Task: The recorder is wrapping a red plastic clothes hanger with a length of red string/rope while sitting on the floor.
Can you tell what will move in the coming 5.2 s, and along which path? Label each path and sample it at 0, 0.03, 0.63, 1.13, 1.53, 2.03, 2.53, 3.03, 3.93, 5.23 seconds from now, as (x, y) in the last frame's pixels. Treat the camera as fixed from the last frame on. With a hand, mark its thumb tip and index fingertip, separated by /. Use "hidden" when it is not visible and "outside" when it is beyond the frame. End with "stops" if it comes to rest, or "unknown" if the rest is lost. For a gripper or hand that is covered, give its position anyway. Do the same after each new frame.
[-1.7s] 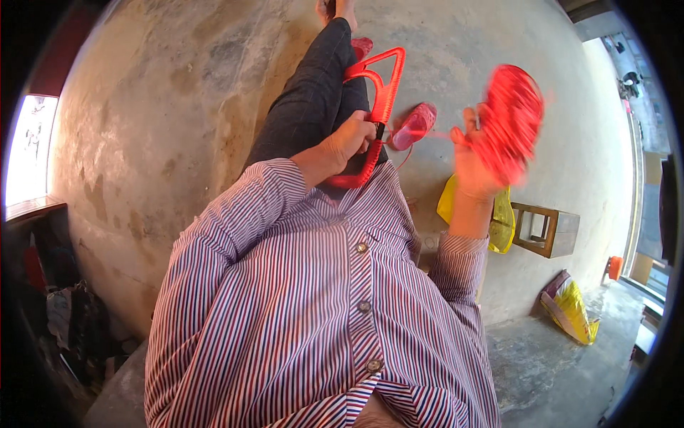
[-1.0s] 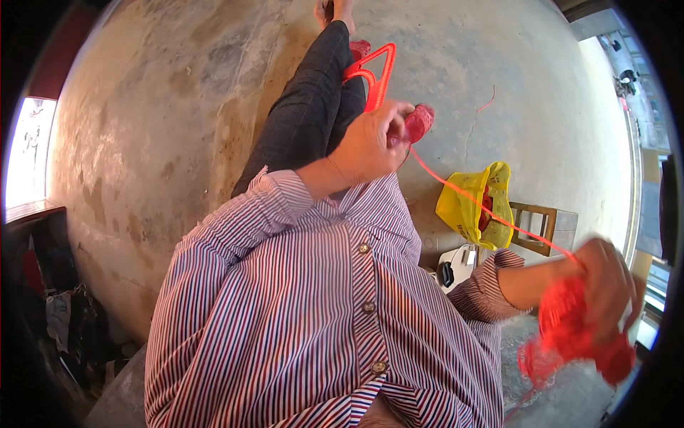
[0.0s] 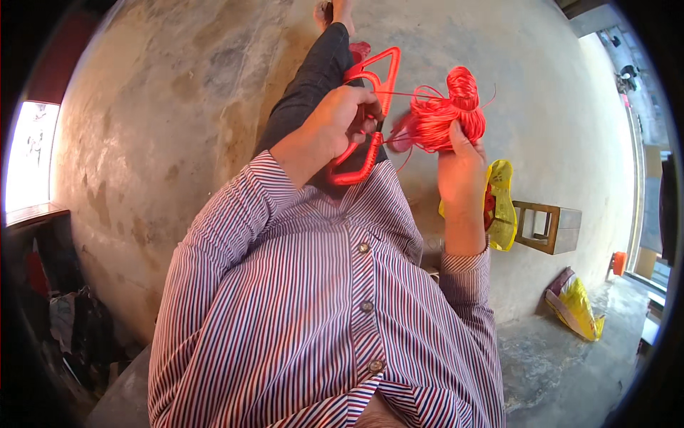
red cord-wrapped clothes hanger: (382, 108) (380, 109) (375, 107) (371, 107) (372, 66) (376, 109) stops
bundle of red cord: (449, 116) (450, 117) (601, 203) (550, 225) (384, 135) (359, 155) (537, 206) (420, 175) (381, 166) (558, 230)
left hand: (373, 97)/(377, 106) (373, 101)/(375, 111) (372, 113)/(376, 114) (372, 124)/(366, 113) (379, 111)/(389, 102) (357, 152)/(360, 137) (365, 132)/(375, 128) (367, 141)/(374, 137) (352, 129)/(341, 134) (372, 122)/(373, 122)
right hand: (440, 127)/(440, 108) (445, 125)/(443, 109) (607, 202)/(609, 187) (554, 225)/(554, 213) (417, 161)/(391, 151) (370, 158)/(369, 141) (554, 183)/(542, 160) (414, 166)/(409, 150) (383, 171)/(387, 153) (565, 232)/(566, 219)

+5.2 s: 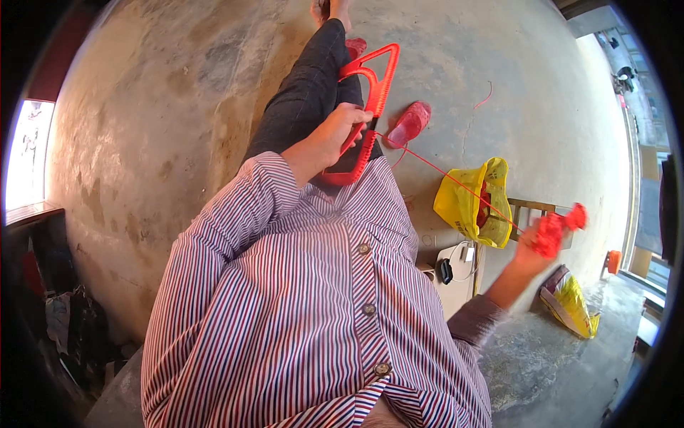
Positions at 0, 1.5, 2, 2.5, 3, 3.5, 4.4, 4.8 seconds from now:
bundle of red cord: (554, 230) (507, 144) (404, 172) (457, 179) (366, 149) (365, 146) (359, 130) (489, 128)
left hand: (369, 118)/(369, 118) (366, 129)/(374, 126) (369, 136)/(376, 131) (370, 129)/(372, 112) (344, 125)/(349, 125) (347, 124)/(348, 124) (350, 96)/(348, 99) (376, 125)/(380, 116)
right hand: (561, 232)/(561, 219) (531, 148)/(522, 128) (407, 156)/(404, 146) (475, 189)/(463, 153) (366, 158)/(367, 138) (360, 152)/(368, 123) (366, 132)/(372, 108) (529, 131)/(516, 115)

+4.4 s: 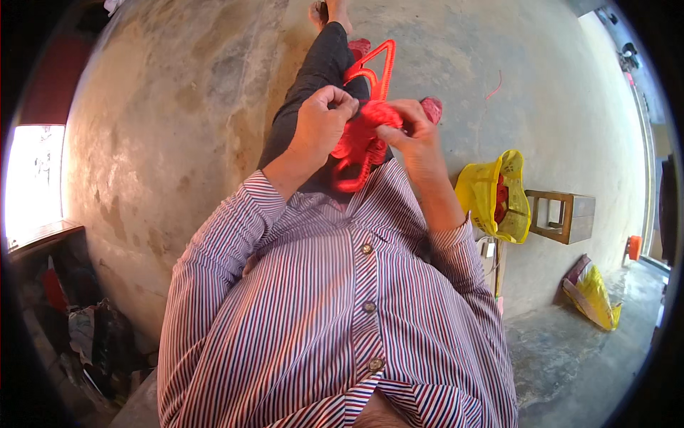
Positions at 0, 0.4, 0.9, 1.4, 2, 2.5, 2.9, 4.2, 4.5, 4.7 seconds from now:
red cord-wrapped clothes hanger: (374, 103) (374, 103) (371, 113) (381, 116) (379, 107) (382, 118) (381, 121) (374, 123) stops
bundle of red cord: (366, 135) (497, 120) (445, 163) (430, 178) (432, 192) (426, 189) (424, 196) (442, 159) (386, 100) (283, 59)
left hand: (353, 101)/(351, 104) (381, 129)/(384, 120) (369, 131)/(370, 103) (380, 128)/(372, 114) (413, 152)/(422, 129) (377, 128)/(378, 118) (377, 138)/(380, 135) (407, 162)/(402, 130) (358, 87)/(375, 76) (264, 51)/(282, 35)
right hand: (373, 137)/(376, 112) (538, 121)/(524, 105) (458, 139)/(453, 132) (426, 169)/(429, 165) (422, 189)/(424, 188) (421, 184)/(425, 186) (411, 201)/(417, 200) (454, 130)/(440, 117) (428, 168)/(403, 143) (462, 151)/(437, 132)

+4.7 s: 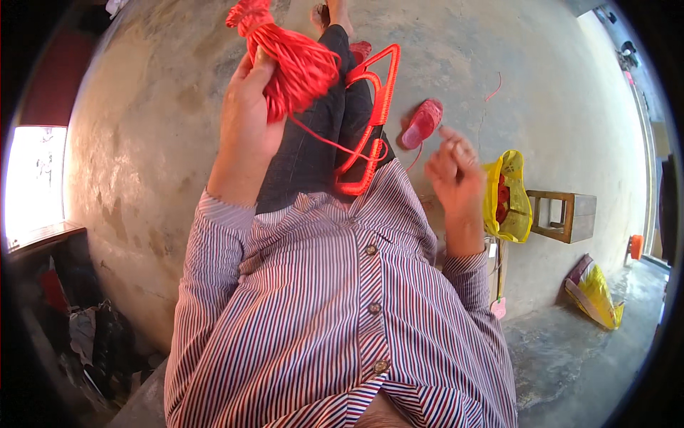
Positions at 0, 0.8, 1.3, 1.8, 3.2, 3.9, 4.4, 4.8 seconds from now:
bundle of red cord: (284, 60) (326, 161) (395, 144) (516, 106) (468, 221) (383, 125) (613, 168) (605, 258)
left hand: (266, 52)/(283, 37) (312, 159)/(326, 149) (363, 129)/(360, 114) (375, 134)/(381, 131) (384, 119)/(382, 108) (369, 100)/(373, 99) (365, 114)/(369, 117) (373, 123)/(373, 125)
right hand: (461, 148)/(436, 130) (390, 160)/(387, 149) (411, 151)/(419, 129) (542, 141)/(532, 113) (484, 229)/(468, 180) (374, 156)/(385, 118) (623, 169)/(621, 158) (613, 254)/(611, 244)

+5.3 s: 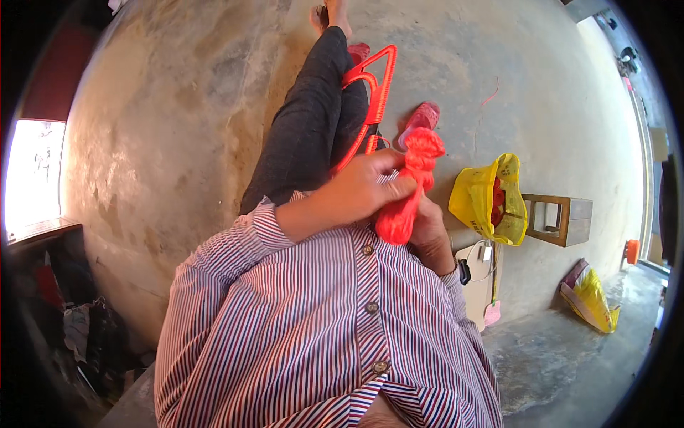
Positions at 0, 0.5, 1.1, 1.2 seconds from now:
bundle of red cord: (409, 186) (325, 166) (548, 203) (548, 207)
left hand: (417, 183)/(417, 161) (327, 171)/(337, 149) (364, 133)/(373, 126) (365, 134)/(373, 127)
right hand: (418, 182)/(393, 172) (370, 160)/(367, 155) (561, 179)/(555, 156) (564, 186)/(558, 164)

